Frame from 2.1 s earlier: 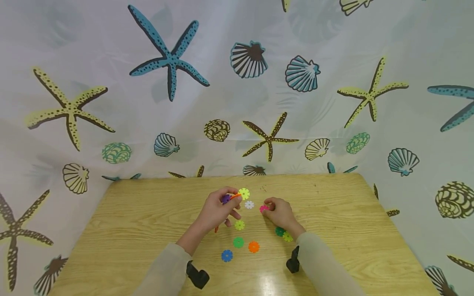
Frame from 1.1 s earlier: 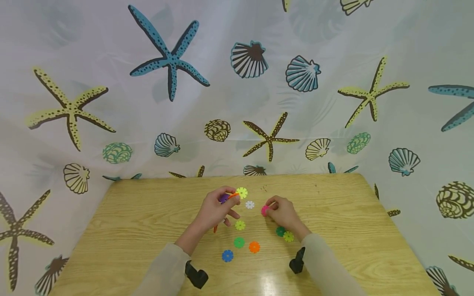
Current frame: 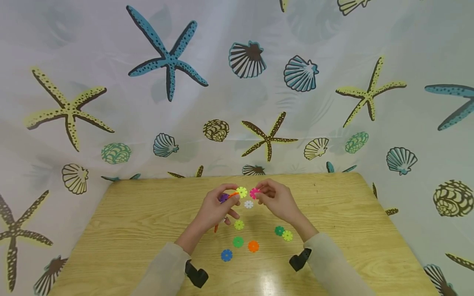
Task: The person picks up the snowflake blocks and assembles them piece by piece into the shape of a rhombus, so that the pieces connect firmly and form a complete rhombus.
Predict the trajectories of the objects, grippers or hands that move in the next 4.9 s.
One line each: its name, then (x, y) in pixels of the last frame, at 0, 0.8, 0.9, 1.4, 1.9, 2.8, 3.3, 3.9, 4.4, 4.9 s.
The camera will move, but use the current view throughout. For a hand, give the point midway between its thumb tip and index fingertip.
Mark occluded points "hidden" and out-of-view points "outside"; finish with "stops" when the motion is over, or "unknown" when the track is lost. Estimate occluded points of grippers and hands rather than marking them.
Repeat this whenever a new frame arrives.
multicolored snowflake block chain: (224, 198) (223, 198) (223, 198) (224, 198) (225, 199) (226, 200) (225, 204) (223, 205) (222, 205) (219, 228)
pink snowflake block: (254, 193) (250, 192) (250, 192) (250, 192) (251, 192) (250, 191) (248, 196) (243, 196) stops
right hand: (242, 187) (239, 188) (239, 188) (239, 188) (240, 187) (239, 186) (237, 192) (251, 190) (261, 196) (260, 196)

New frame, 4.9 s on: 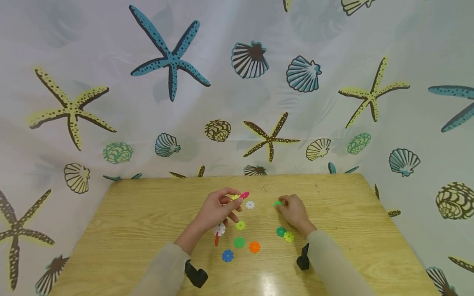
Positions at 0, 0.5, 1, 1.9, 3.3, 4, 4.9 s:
light green snowflake block: (278, 203) (279, 204) (273, 200) (257, 189) (253, 193) (251, 199) (244, 193)
right hand: (261, 196) (262, 198) (256, 191) (243, 181) (238, 185) (238, 188) (254, 196)

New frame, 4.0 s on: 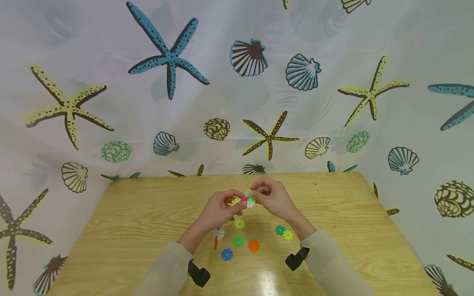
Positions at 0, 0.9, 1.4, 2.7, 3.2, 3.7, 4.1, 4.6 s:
light green snowflake block: (250, 198) (243, 191) stops
dark green snowflake block: (280, 230) (280, 230) (280, 230) (279, 228) (277, 226) (275, 216) (271, 203) (265, 200)
left hand: (234, 196) (229, 189) stops
right hand: (237, 187) (253, 195) (262, 211) (263, 220) (260, 218) (259, 207) (255, 197) (250, 193)

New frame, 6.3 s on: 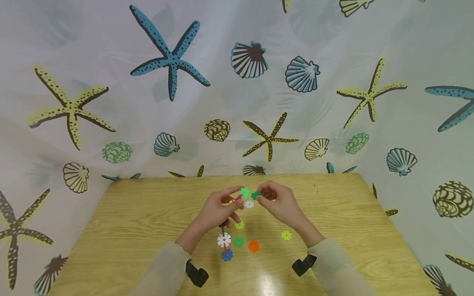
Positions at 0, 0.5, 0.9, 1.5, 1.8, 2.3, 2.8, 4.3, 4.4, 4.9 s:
multicolored snowflake block chain: (224, 225) (228, 224) (232, 223) (240, 223) (238, 224) (237, 225) (236, 225) (225, 220) stops
light green snowflake block: (244, 193) (245, 192) (246, 191) (243, 190) (243, 190) (242, 190) (241, 190) (233, 186) (234, 186) (238, 186)
dark green snowflake block: (256, 195) (254, 196) (251, 196) (249, 195) (248, 195) (246, 196) (246, 197) (237, 192) (237, 192) (241, 193)
yellow snowflake block: (286, 235) (286, 235) (286, 235) (286, 235) (286, 235) (286, 235) (286, 235) (272, 218) (270, 215) (258, 207)
right hand: (242, 191) (241, 192) (239, 193) (237, 194) (237, 194) (235, 195) (241, 196) (257, 209) (255, 206) (245, 199)

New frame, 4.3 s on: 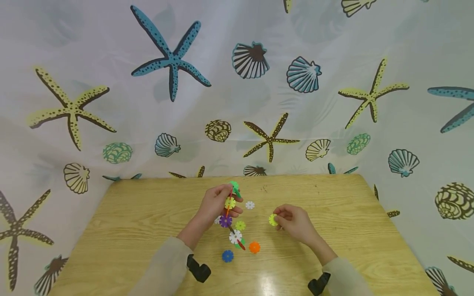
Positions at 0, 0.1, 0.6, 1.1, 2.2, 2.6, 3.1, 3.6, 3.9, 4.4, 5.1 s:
multicolored snowflake block chain: (226, 221) (226, 221) (229, 221) (231, 222) (232, 223) (233, 223) (233, 222) (234, 227) (231, 226) (230, 222) (225, 223)
dark green snowflake block: (238, 192) (238, 192) (242, 194) (246, 195) (247, 196) (247, 195) (246, 193) (243, 193) (242, 193) (239, 192) (236, 193)
yellow snowflake block: (273, 220) (271, 216) (259, 209) (251, 205) (250, 205) (250, 204) (250, 202) (249, 202) (247, 200) (245, 198) (243, 199)
left hand: (224, 185) (225, 185) (228, 185) (230, 186) (232, 187) (232, 186) (232, 184) (234, 189) (231, 187) (230, 185) (228, 190)
right hand: (258, 210) (256, 207) (246, 199) (240, 197) (239, 196) (239, 195) (239, 193) (238, 194) (244, 198) (242, 232) (239, 236)

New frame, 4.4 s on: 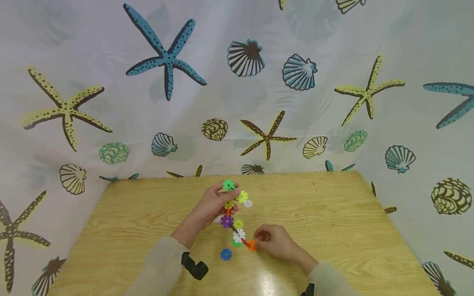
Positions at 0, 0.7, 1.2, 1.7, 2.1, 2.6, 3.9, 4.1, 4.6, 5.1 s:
orange snowflake block: (253, 245) (252, 244) (253, 234) (254, 211) (252, 205) (250, 204) (248, 205) (247, 205) (247, 203) (241, 200)
right hand: (240, 231) (237, 235) (239, 224) (240, 206) (239, 202) (237, 200) (233, 201) (233, 201) (232, 200) (237, 201)

